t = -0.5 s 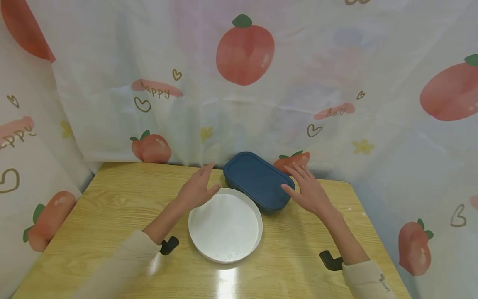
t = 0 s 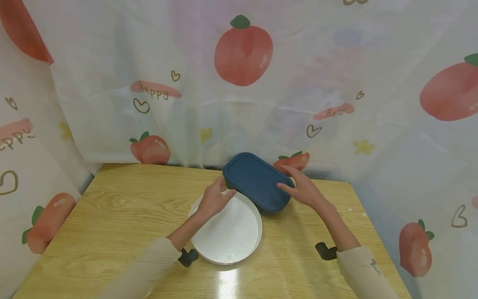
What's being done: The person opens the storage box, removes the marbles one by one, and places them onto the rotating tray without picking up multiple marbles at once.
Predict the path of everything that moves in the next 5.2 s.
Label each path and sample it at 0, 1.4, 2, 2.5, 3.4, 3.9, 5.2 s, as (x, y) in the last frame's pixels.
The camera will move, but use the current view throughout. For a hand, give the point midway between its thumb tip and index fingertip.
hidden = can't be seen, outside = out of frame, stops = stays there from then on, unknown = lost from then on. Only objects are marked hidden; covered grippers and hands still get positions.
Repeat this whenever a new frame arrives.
dark blue storage box: (257, 189) (258, 189) (263, 190) (269, 194) (281, 199) (285, 201) (292, 213)
dark blue box lid: (258, 181) (259, 181) (263, 183) (270, 187) (282, 192) (287, 193) (293, 206)
left hand: (238, 182) (248, 185) (252, 187) (260, 189) (269, 191) (272, 192) (275, 205)
right hand: (288, 176) (274, 171) (277, 174) (285, 177) (301, 184) (308, 188) (319, 203)

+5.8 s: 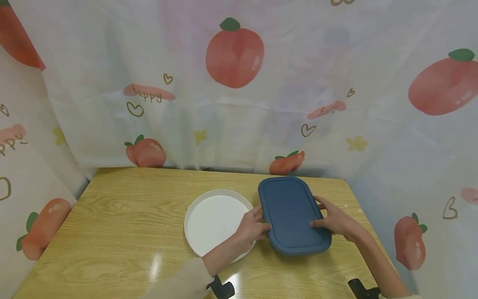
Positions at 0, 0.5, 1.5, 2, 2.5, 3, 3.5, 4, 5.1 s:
dark blue storage box: (293, 219) (296, 227) stops
dark blue box lid: (294, 213) (297, 223) stops
left hand: (275, 216) (277, 225) (278, 229) (279, 229) (283, 233) (284, 242) stops
right hand: (319, 210) (322, 217) (322, 223) (322, 223) (322, 223) (321, 225) (307, 235) (297, 254) (294, 262)

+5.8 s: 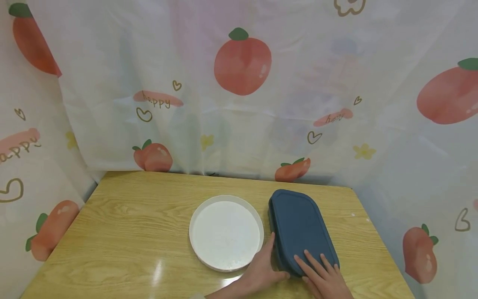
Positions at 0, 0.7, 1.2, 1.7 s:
dark blue box lid: (303, 232) (311, 227) (317, 223) (331, 219)
right hand: (304, 265) (319, 259) (341, 258) (363, 248)

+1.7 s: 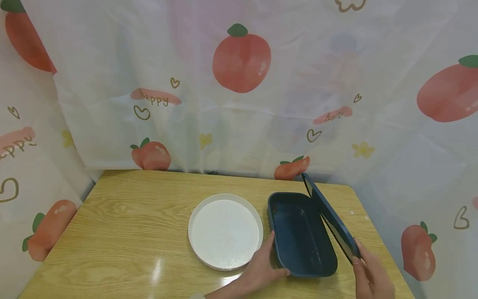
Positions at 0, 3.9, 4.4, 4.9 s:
dark blue box lid: (330, 218) (361, 252) stops

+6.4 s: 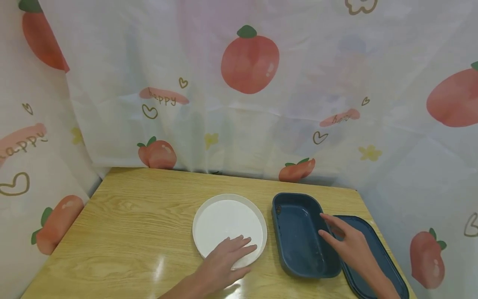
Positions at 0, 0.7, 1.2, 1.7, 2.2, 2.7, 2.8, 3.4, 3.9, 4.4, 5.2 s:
small brownish marble: (279, 210) (279, 210) (279, 210) (279, 210) (279, 210) (279, 210) (279, 210) (280, 208) (279, 208) (281, 207) (289, 199)
left hand: (261, 257) (239, 262) (232, 265) stops
right hand: (327, 222) (313, 209) (306, 204) (299, 203) (292, 205) (291, 205) (291, 205) (289, 206) (289, 207) (290, 206) (296, 199)

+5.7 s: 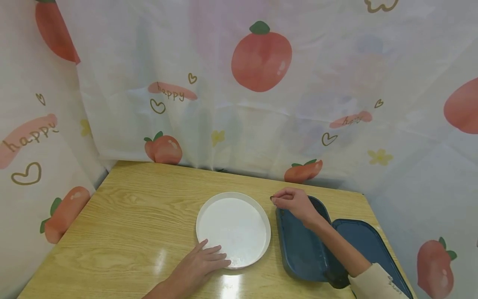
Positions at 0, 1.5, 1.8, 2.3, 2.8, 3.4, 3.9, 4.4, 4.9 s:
small brownish marble: (272, 199) (231, 212) (231, 215) stops
right hand: (281, 199) (239, 212) (240, 215) (240, 216) (240, 216) (240, 215) (249, 206) (274, 196) (292, 200)

